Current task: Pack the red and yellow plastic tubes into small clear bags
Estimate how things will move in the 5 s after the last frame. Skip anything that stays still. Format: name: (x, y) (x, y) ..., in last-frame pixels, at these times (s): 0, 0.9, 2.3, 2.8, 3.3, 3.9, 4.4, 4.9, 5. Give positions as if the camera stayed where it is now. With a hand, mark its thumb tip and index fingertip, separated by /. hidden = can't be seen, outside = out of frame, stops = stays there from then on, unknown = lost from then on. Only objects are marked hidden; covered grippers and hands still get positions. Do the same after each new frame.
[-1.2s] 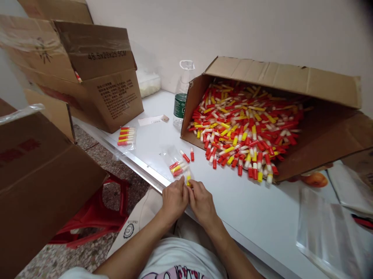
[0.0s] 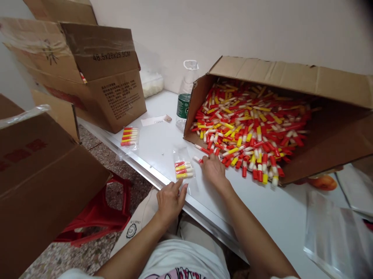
yellow and white plastic tube: (184, 175) (190, 180) (180, 179) (179, 172) (179, 170) (180, 170) (181, 170) (179, 169) (177, 168)
red and white plastic tube: (198, 160) (200, 190) (176, 189) (180, 178) (181, 178) (184, 179) (185, 181) (181, 176) (178, 174)
red and white plastic tube: hidden hidden hidden hidden (216, 153) (191, 207) (189, 186) (181, 178) (179, 177)
left hand: (184, 186)/(182, 180) (193, 196)/(195, 185) (180, 194)/(180, 203) (180, 187)/(174, 184) (176, 194)/(178, 184) (178, 191)/(179, 183) (183, 194)/(185, 183) (181, 197)/(186, 186) (177, 193)/(181, 183)
right hand: (204, 163)/(205, 162) (199, 195)/(197, 188) (191, 186)/(191, 199) (189, 179)/(193, 189) (216, 155)/(217, 150) (196, 213)/(188, 206) (191, 196)/(186, 191) (185, 183)/(184, 179) (185, 190)/(182, 179)

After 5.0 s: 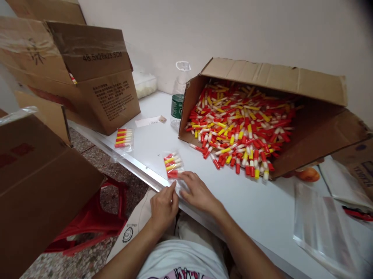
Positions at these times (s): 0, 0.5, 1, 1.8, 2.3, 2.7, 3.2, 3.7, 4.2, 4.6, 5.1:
red and white plastic tube: (196, 148) (195, 148) (198, 192) (190, 186) (183, 184) (177, 176) stops
left hand: (174, 192)/(177, 182) (173, 189)/(173, 179) (180, 181)/(180, 175) (185, 189)/(186, 181) (184, 197)/(188, 185) (175, 188)/(175, 178) (179, 189)/(177, 181) (174, 190)/(177, 181) (174, 190)/(176, 182) (174, 190)/(177, 182) (172, 192)/(171, 180)
right hand: (182, 188)/(178, 177) (197, 153)/(194, 150) (198, 196)/(193, 185) (191, 189)/(188, 184) (184, 182)/(186, 175) (191, 186)/(181, 177) (218, 165)/(216, 161) (218, 169)/(215, 167) (186, 170)/(184, 162) (185, 176)/(184, 168) (185, 177)/(183, 167)

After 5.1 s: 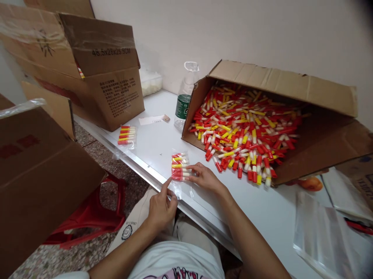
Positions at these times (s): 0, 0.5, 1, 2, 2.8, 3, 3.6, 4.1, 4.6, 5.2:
small clear plastic bag: (181, 170) (181, 170) (181, 170) (181, 170) (178, 179) (182, 184) (179, 186) (178, 185) (174, 187) (168, 173)
yellow and white plastic tube: (180, 166) (180, 166) (179, 166) (180, 166) (178, 175) (181, 174) (178, 181) (177, 177) (173, 179) (167, 165)
red and white plastic tube: (180, 170) (180, 171) (180, 171) (180, 171) (178, 180) (182, 178) (178, 185) (177, 183) (173, 185) (167, 171)
red and white plastic tube: (180, 174) (180, 174) (180, 174) (180, 175) (178, 184) (182, 182) (178, 190) (178, 188) (173, 190) (167, 176)
red and white plastic tube: (180, 179) (180, 178) (180, 178) (180, 179) (178, 188) (182, 186) (178, 195) (178, 193) (173, 195) (168, 181)
left hand: (173, 193)/(172, 180) (177, 183)/(170, 191) (178, 193)/(171, 183) (175, 199)/(177, 187) (176, 186)/(174, 198) (180, 188)/(179, 199) (178, 191)/(177, 203) (176, 194)/(177, 204) (173, 194)/(174, 201) (167, 184)/(169, 191)
right hand: (186, 178)/(185, 168) (186, 178)/(185, 169) (186, 178)/(185, 168) (186, 178)/(185, 168) (187, 188)/(186, 203) (193, 187)/(192, 200) (187, 192)/(185, 206) (187, 193)/(184, 205) (181, 196)/(183, 210) (175, 186)/(169, 192)

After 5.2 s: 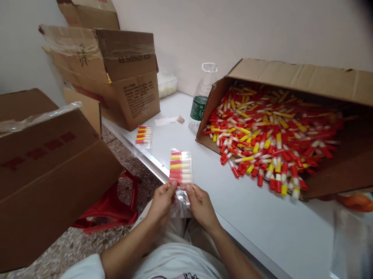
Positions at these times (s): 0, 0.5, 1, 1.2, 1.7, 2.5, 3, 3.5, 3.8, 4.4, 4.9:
small clear plastic bag: (181, 174) (142, 136) (144, 134) stops
small clear plastic bag: hidden hidden hidden hidden (366, 260) outside (238, 209) (229, 191) (224, 182) (213, 187) (213, 184)
left hand: (181, 184)/(182, 192) (141, 130)/(139, 134) (141, 139)/(134, 137) (143, 129)/(142, 127) (208, 189)/(206, 198) (220, 192)/(217, 198) (230, 171)/(232, 172) unknown
right hand: (188, 188)/(182, 193) (187, 188)/(184, 184) (197, 194)/(193, 192) (204, 199)/(201, 194) (368, 273)/outside outside (263, 221)/(257, 217) unknown

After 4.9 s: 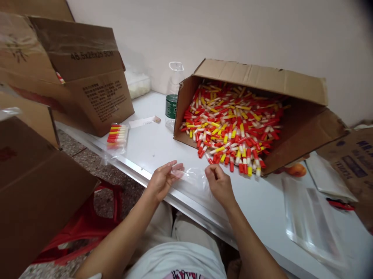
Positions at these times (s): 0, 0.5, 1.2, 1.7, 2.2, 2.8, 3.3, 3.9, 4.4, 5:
small clear plastic bag: (191, 178) (190, 156) (176, 162) (169, 163) (171, 162) (169, 164) (175, 162) (180, 165) (179, 163) (177, 160)
red and white plastic tube: hidden hidden hidden hidden hidden (201, 149) (190, 191) (186, 182) (183, 176) (177, 175)
left hand: (174, 163)/(177, 162) (190, 152)/(178, 132) (181, 182)/(182, 171) (168, 176)/(172, 167) (165, 177)/(164, 168) (164, 178)/(163, 171) (172, 175)/(170, 170) (184, 185)/(184, 179) (180, 186)/(181, 178) (173, 182)/(173, 173)
right hand: (206, 170)/(205, 174) (202, 158)/(201, 141) (189, 174)/(186, 175) (182, 178)/(180, 180) (181, 182)/(178, 183) (201, 158)/(197, 155) (202, 192)/(199, 192) (189, 188)/(185, 183) (184, 182)/(182, 177) (177, 175)/(177, 174)

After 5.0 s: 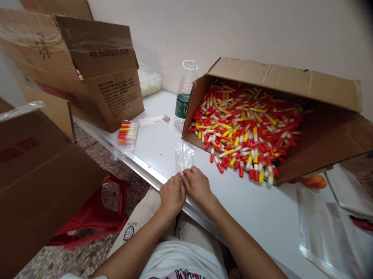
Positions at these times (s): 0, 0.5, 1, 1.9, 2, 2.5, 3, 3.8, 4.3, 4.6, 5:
red and white plastic tube: (184, 175) (182, 173) (182, 167) (185, 165) (188, 166) (189, 169) (182, 160) (187, 165) (188, 163) (180, 156) (181, 155)
red and white plastic tube: (212, 155) (212, 155) (212, 155) (196, 187) (195, 181) (190, 175) (183, 164) (188, 169) (188, 166) (181, 159) (181, 159)
red and white plastic tube: (219, 165) (219, 165) (219, 165) (219, 165) (219, 165) (219, 165) (217, 162) (193, 181) (188, 169) (181, 162) (182, 162)
left hand: (180, 183)/(180, 174) (181, 186)/(181, 174) (179, 185)/(178, 174) (183, 178)/(181, 172) (185, 181)/(185, 175) (190, 190)/(193, 181) (179, 182)/(180, 174) (191, 187)/(193, 181) (190, 191)/(194, 183) (179, 181)/(180, 174) (179, 180)/(178, 174)
right hand: (184, 175)/(184, 174) (184, 173)/(185, 173) (184, 176)/(184, 170) (201, 198)/(194, 195) (197, 194)/(190, 189) (191, 178)/(193, 172) (210, 173)/(210, 165) (196, 185)/(193, 184) (186, 173)/(191, 170) (198, 171)/(196, 160) (204, 153)/(202, 151)

